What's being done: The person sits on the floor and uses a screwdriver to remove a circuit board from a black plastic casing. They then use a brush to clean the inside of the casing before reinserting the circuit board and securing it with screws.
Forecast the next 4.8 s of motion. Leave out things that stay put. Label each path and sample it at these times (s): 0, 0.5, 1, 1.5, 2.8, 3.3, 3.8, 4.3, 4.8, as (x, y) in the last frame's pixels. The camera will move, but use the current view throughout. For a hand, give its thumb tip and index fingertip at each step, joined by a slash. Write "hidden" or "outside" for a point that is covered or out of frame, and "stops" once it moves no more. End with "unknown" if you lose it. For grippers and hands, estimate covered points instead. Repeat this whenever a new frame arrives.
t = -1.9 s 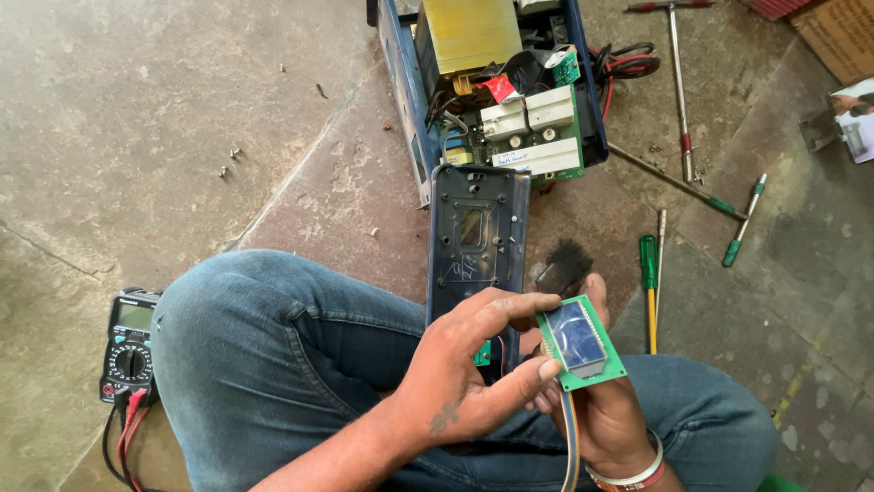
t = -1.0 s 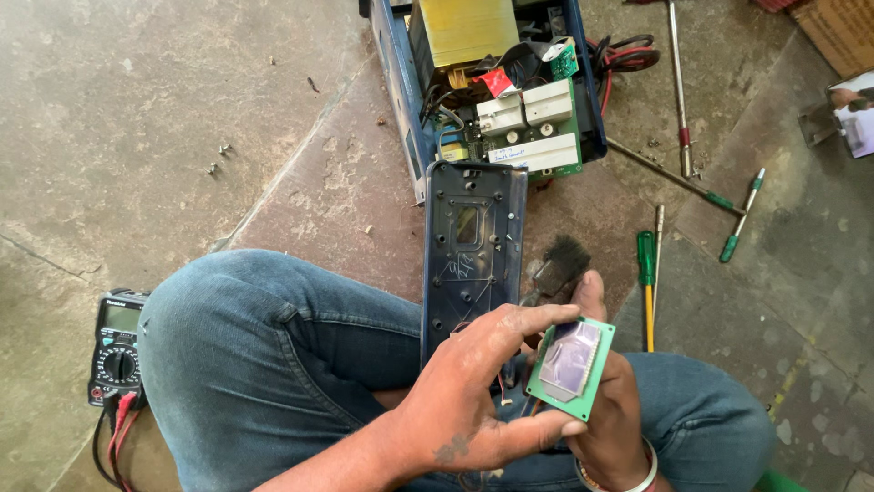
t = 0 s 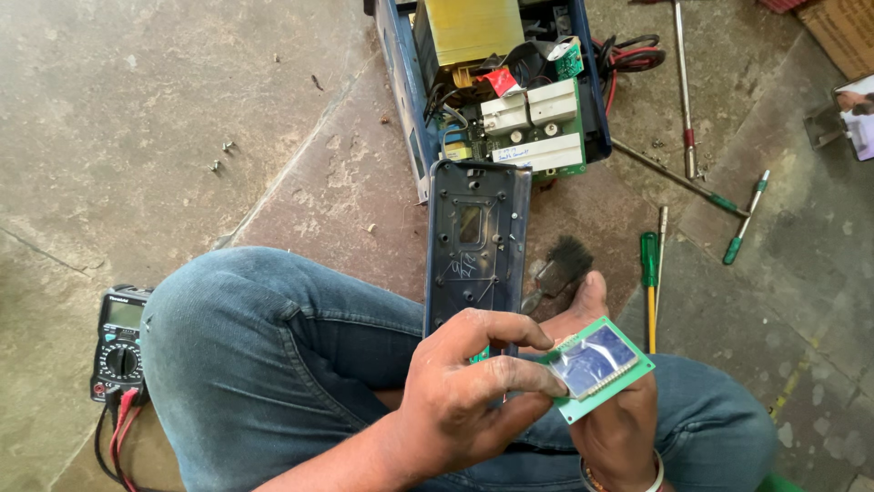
green LCD circuit board with ribbon cable: (595, 368) (593, 369) (587, 367) (598, 439) (567, 415) (585, 433) (598, 407) (599, 410) (564, 434)
left hand: (556, 392)/(554, 383) (554, 395)/(559, 387) (536, 397)/(580, 397) (558, 438)/(591, 420) (563, 456)/(579, 394) outside/(594, 408) outside/(625, 420) (577, 487)/(597, 366) outside/(601, 375)
right hand: (595, 370)/(565, 340) (590, 370)/(568, 323) (580, 380)/(566, 363) (576, 411)/(562, 392) (558, 398)/(573, 375) (567, 404)/(552, 383) (569, 373)/(592, 300) (569, 385)/(596, 299) (548, 388)/(537, 355)

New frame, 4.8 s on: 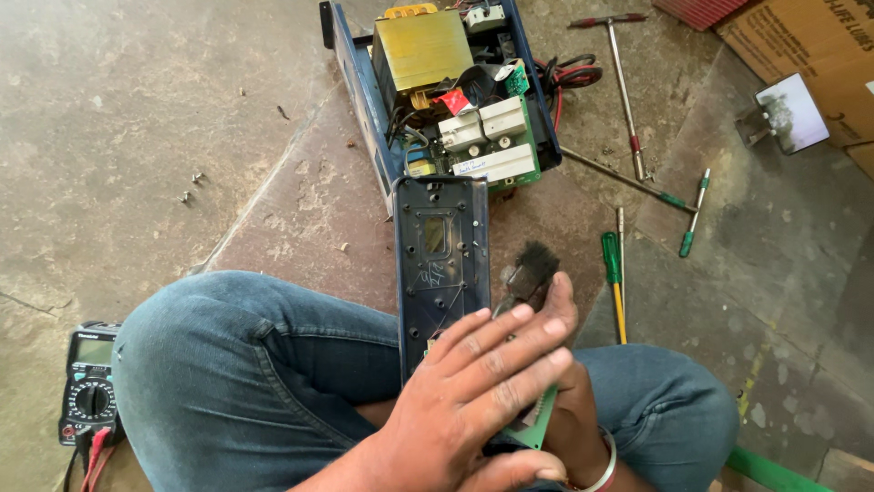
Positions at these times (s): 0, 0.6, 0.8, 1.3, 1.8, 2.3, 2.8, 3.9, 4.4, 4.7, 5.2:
green LCD circuit board with ribbon cable: (535, 421) (581, 374) (577, 369) (565, 353) (561, 357) (546, 350) (434, 251) (533, 214) (543, 209) (414, 261) (380, 267)
left hand: (555, 471)/(558, 355) (542, 438)/(566, 353) (540, 431)/(563, 352) (543, 411)/(544, 360) (541, 403)/(537, 374) (521, 388)/(515, 368) (432, 304)/(414, 285) (465, 388)/(489, 351) (458, 332)/(472, 302) (402, 256)/(421, 230) (386, 269)/(410, 238)
right hand: (520, 382)/(507, 352) (567, 372)/(550, 358) (564, 367)/(544, 350) (562, 358)/(541, 349) (562, 357)/(539, 353) (496, 395)/(498, 329) (464, 392)/(456, 380) (539, 332)/(518, 318) (518, 341)/(503, 327) (463, 389)/(454, 369) (506, 335)/(500, 310)

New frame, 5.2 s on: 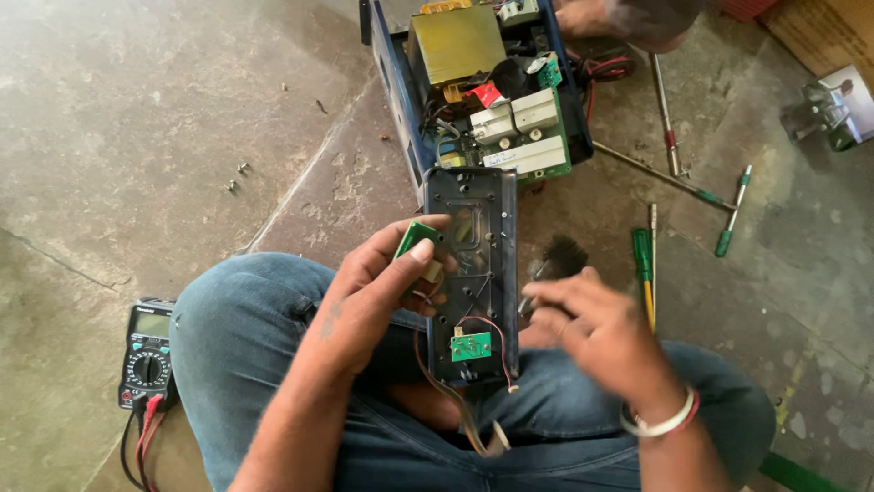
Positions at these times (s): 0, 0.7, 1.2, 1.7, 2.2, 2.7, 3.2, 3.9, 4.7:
green LCD circuit board with ribbon cable: (417, 246) (416, 261) (417, 263) (421, 264) (420, 263) (421, 259) (414, 256) (440, 260) (480, 302)
black plastic casing panel: (471, 276) (472, 276) (472, 277) (470, 276) (470, 275) (471, 271) (473, 269) (469, 257) (469, 257)
small metal screws: (504, 215) (504, 215) (500, 234) (502, 233) (500, 232) hidden hidden (479, 205) (314, 190)
left hand: (422, 248)/(445, 220) (437, 265)/(435, 238) (438, 265)/(435, 237) (439, 268)/(433, 239) (438, 268)/(430, 240) (437, 264)/(430, 237) (431, 257)/(424, 231) (439, 277)/(428, 259) (471, 340)/(462, 311)
right hand: (538, 317)/(532, 293) (498, 249)/(506, 212) (497, 248)/(506, 224) (501, 237)/(503, 228) (502, 233)/(508, 226) (582, 202)/(587, 201) (594, 206)/(604, 207) (493, 196)/(481, 199) (335, 171)/(329, 161)

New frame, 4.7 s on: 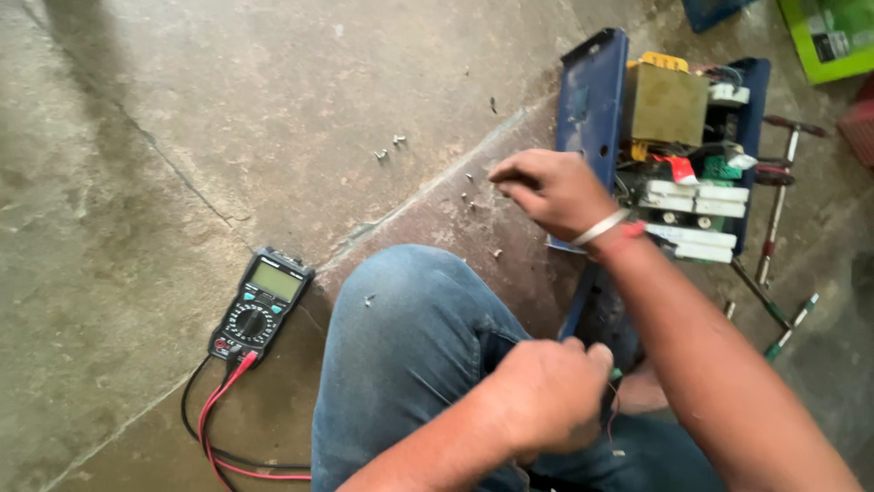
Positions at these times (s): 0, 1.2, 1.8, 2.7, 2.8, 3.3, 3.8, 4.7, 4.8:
green LCD circuit board with ribbon cable: (613, 374) (542, 298) (558, 312) (559, 316) (561, 322) (562, 323) (566, 327) (574, 334) (574, 335)
black plastic casing panel: (601, 317) (573, 334) (592, 342) (596, 344) (602, 349) (609, 349) (618, 350) (628, 356) (632, 358)
paint brush with black bristles: hidden (674, 310) (844, 344) (733, 409) (726, 410) (760, 414) (867, 412) outside outside
left hand: (597, 409)/(585, 374) (560, 323)/(547, 297) (577, 342)/(582, 305) (579, 348)/(582, 307) (581, 352)/(585, 310) (586, 355)/(593, 311) (594, 361)/(601, 311) (599, 365)/(608, 317) (601, 366)/(609, 319)
right hand: (501, 187)/(496, 174) (652, 318)/(670, 302) (745, 322)/(784, 308) (681, 392)/(680, 358) (693, 381)/(697, 352) (712, 376)/(716, 344) (776, 368)/(793, 349) (839, 404)/(870, 392) outside

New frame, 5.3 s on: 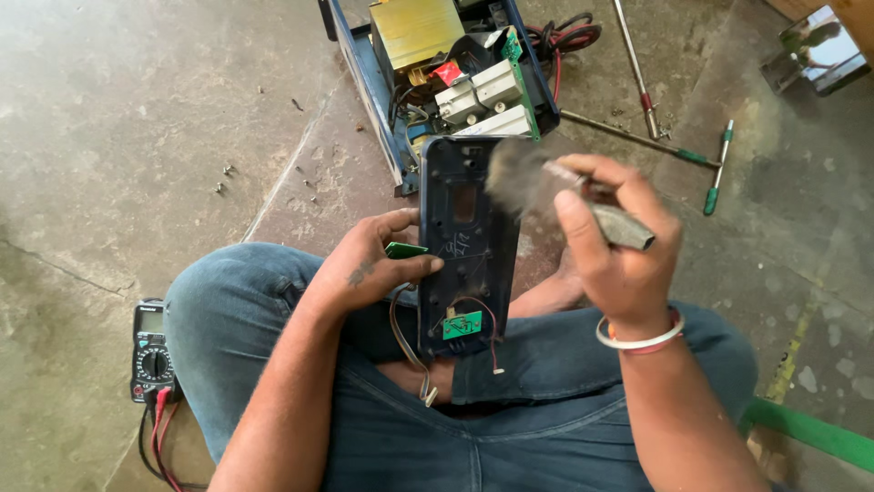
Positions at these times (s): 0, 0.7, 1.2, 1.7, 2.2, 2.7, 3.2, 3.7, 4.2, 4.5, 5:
green LCD circuit board with ribbon cable: (406, 250) (409, 254) (411, 258) (408, 253) (405, 251) (405, 252) (403, 244) (356, 272) (382, 285) (391, 278) (408, 283)
black plastic casing panel: (470, 247) (473, 250) (479, 251) (474, 246) (468, 246) (470, 268) (462, 260) (464, 264) (467, 257) (469, 250) (464, 247)
paint brush with black bristles: (560, 191) (513, 233) (506, 231) (638, 165) (613, 155) hidden hidden hidden (507, 252) stops
left hand: (437, 267)/(438, 222) (441, 273)/(443, 229) (442, 274)/(446, 226) (439, 272)/(443, 225) (438, 267)/(439, 227) (436, 268)/(441, 236) (429, 262)/(430, 238) (390, 253)/(414, 232) (404, 233)/(447, 244) (414, 233)/(455, 246) (432, 241)/(466, 255)
right hand: (556, 196)/(561, 168) (503, 242)/(498, 214) (501, 240)/(497, 204) (624, 173)/(634, 143) (590, 167)/(601, 138) (510, 218)/(519, 196) (507, 239)/(496, 234) (499, 237)/(491, 235) (500, 229)/(491, 227) (502, 222)/(493, 221) (493, 217)/(482, 216)

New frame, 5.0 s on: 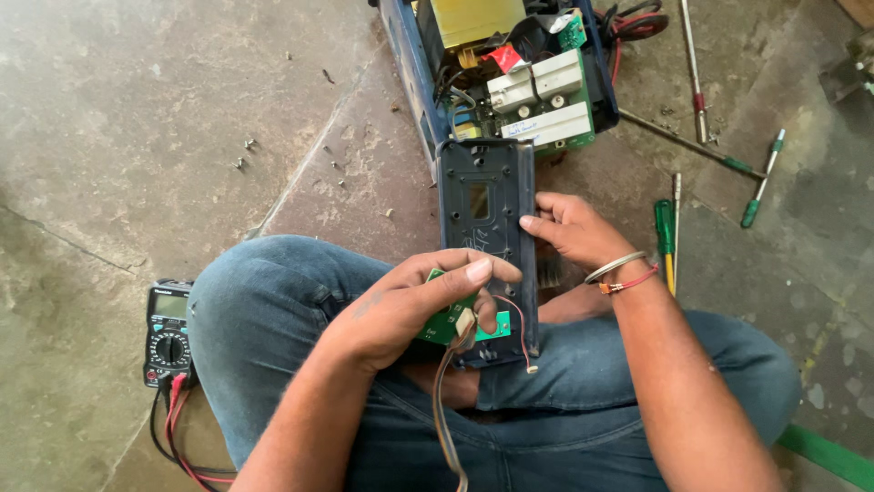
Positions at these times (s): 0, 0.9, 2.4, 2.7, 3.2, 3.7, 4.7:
green LCD circuit board with ribbon cable: (448, 309) (436, 270) (497, 203) (497, 213) stops
left hand: (482, 267)/(512, 279) (430, 208)/(478, 206) (466, 236)/(485, 209) (470, 235)/(484, 214) (474, 226)/(482, 219) (486, 231)/(485, 219) (488, 232)/(484, 216)
right hand: (523, 222)/(509, 218) (478, 296)/(493, 273) (517, 219)/(518, 226) (513, 231)/(520, 239) (516, 229)/(514, 238) stops

